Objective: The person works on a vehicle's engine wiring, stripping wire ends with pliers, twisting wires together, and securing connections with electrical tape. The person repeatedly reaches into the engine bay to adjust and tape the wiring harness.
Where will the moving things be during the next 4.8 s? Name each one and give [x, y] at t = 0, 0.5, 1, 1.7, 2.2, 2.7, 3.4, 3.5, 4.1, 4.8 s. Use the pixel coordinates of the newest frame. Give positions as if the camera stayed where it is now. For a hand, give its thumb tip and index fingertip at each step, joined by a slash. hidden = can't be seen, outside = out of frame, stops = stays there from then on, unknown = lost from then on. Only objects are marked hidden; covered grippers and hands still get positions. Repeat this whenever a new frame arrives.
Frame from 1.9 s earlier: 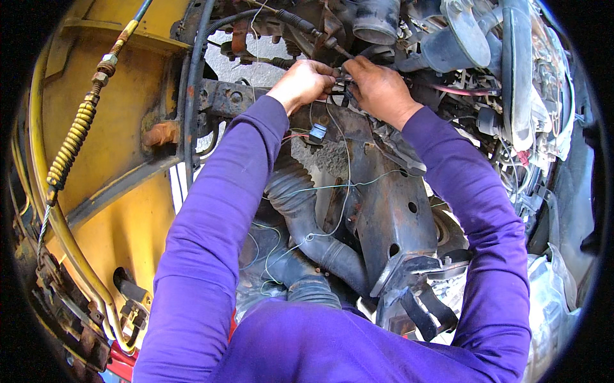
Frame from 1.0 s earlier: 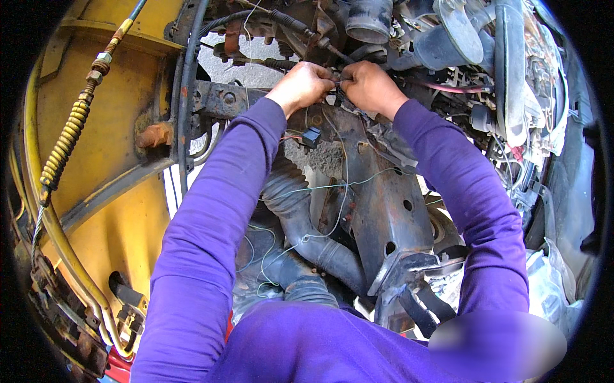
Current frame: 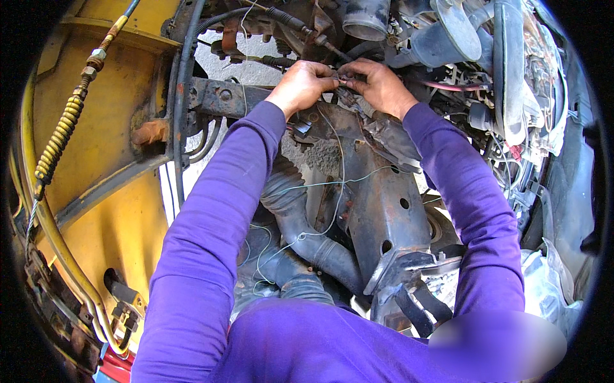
long thin green wire: [342, 182] [342, 182] [342, 182] [342, 182] [342, 182] [342, 182] [342, 182] [342, 182] [246, 240] [337, 218]
left hand: [338, 85]/[333, 79] [336, 85]/[332, 79] [320, 73]/[317, 71] [313, 70]/[315, 71] [320, 72]/[319, 73] [315, 73]/[320, 67] [337, 76]/[335, 74] stops
right hand: [345, 83]/[341, 71] [345, 74]/[342, 69] [438, 167]/[437, 143] [453, 281]/[458, 275] [491, 174]/[497, 166] [507, 160]/[501, 161] [264, 204]/[263, 195] [258, 200]/[257, 190] [297, 283]/[279, 275] [288, 293]/[273, 265]

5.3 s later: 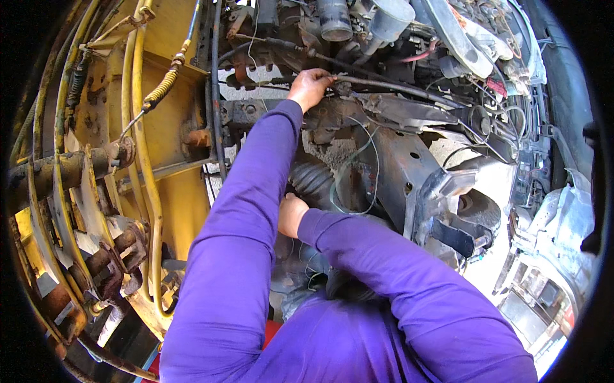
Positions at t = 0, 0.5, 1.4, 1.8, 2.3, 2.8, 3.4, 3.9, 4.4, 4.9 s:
orange utility knife: hidden [313, 157] [337, 71] [336, 71] [335, 76] [333, 72] [332, 73] [331, 66] [338, 66] [335, 75]
long thin green wire: [338, 187] [342, 199] [366, 156] stops
right hand: [282, 228]/[277, 220] [347, 170]/[337, 166] [344, 73]/[354, 75] [344, 73]/[353, 75] [340, 77]/[347, 76] [339, 75]/[344, 76] [336, 76]/[341, 78] [339, 72]/[344, 73] [343, 72]/[339, 68] [341, 79]/[344, 79]

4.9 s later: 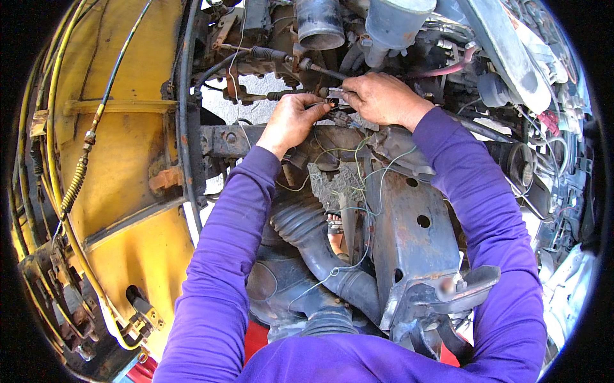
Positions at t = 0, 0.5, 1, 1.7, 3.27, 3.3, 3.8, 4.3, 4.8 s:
left hand: [328, 108]/[325, 106] [327, 108]/[323, 109] [327, 107]/[326, 103] [310, 110]/[317, 100] [330, 106]/[330, 106] stops
right hand: [346, 98]/[353, 97] [342, 101]/[347, 101] [335, 101]/[330, 90] [325, 110]/[341, 99] [347, 100]/[355, 96] [348, 98]/[356, 95] [343, 94]/[349, 91] stops

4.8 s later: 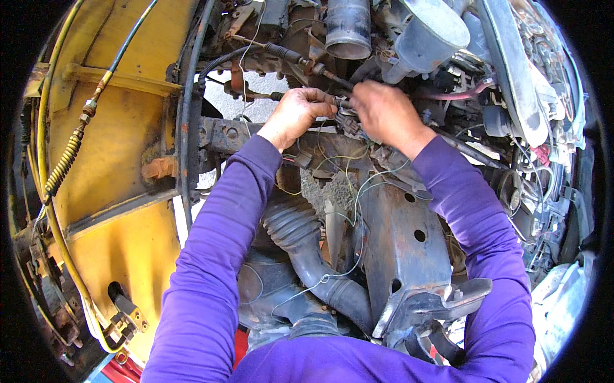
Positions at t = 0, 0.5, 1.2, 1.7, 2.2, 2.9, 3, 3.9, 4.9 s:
left hand: [334, 111]/[334, 108] [334, 111]/[334, 108] [333, 112]/[333, 108] [333, 116]/[334, 111] [333, 114]/[332, 110] [331, 116]/[332, 109] [332, 116]/[333, 109] [329, 113]/[331, 106] [315, 98]/[320, 93]
right hand: [355, 103]/[359, 101] [357, 99]/[362, 97] [356, 105]/[361, 102] [355, 110]/[360, 107] [355, 108]/[360, 106] [354, 107]/[359, 106] [354, 108]/[359, 106] [352, 105]/[356, 104] [349, 183]/[347, 176]

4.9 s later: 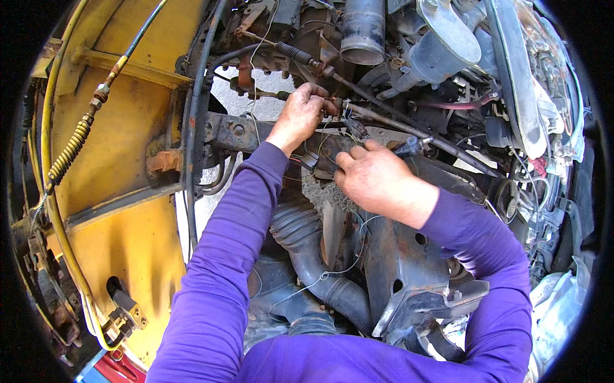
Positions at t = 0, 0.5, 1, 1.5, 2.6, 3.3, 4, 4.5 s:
orange utility knife: hidden [334, 164] [318, 176] stops
left hand: [322, 100]/[327, 96] [333, 104]/[334, 96] [332, 105]/[333, 99] [334, 106]/[336, 100] [338, 110]/[341, 107] [344, 113]/[339, 110] stops
right hand: [353, 185]/[351, 178] [360, 169]/[348, 161] [355, 144]/[350, 134] [358, 110]/[352, 101] [349, 114]/[352, 107] [349, 112]/[351, 107] [356, 112]/[348, 100] [354, 112]/[350, 102]

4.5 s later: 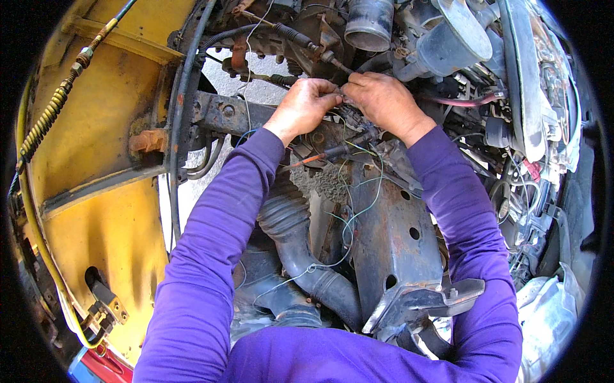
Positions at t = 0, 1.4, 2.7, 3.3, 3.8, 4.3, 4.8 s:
right hand: [352, 99]/[348, 89] [359, 99]/[341, 90] [364, 101]/[355, 96] [356, 97]/[356, 96] [359, 103]/[351, 96] [355, 98]/[355, 95] [354, 104]/[352, 97]

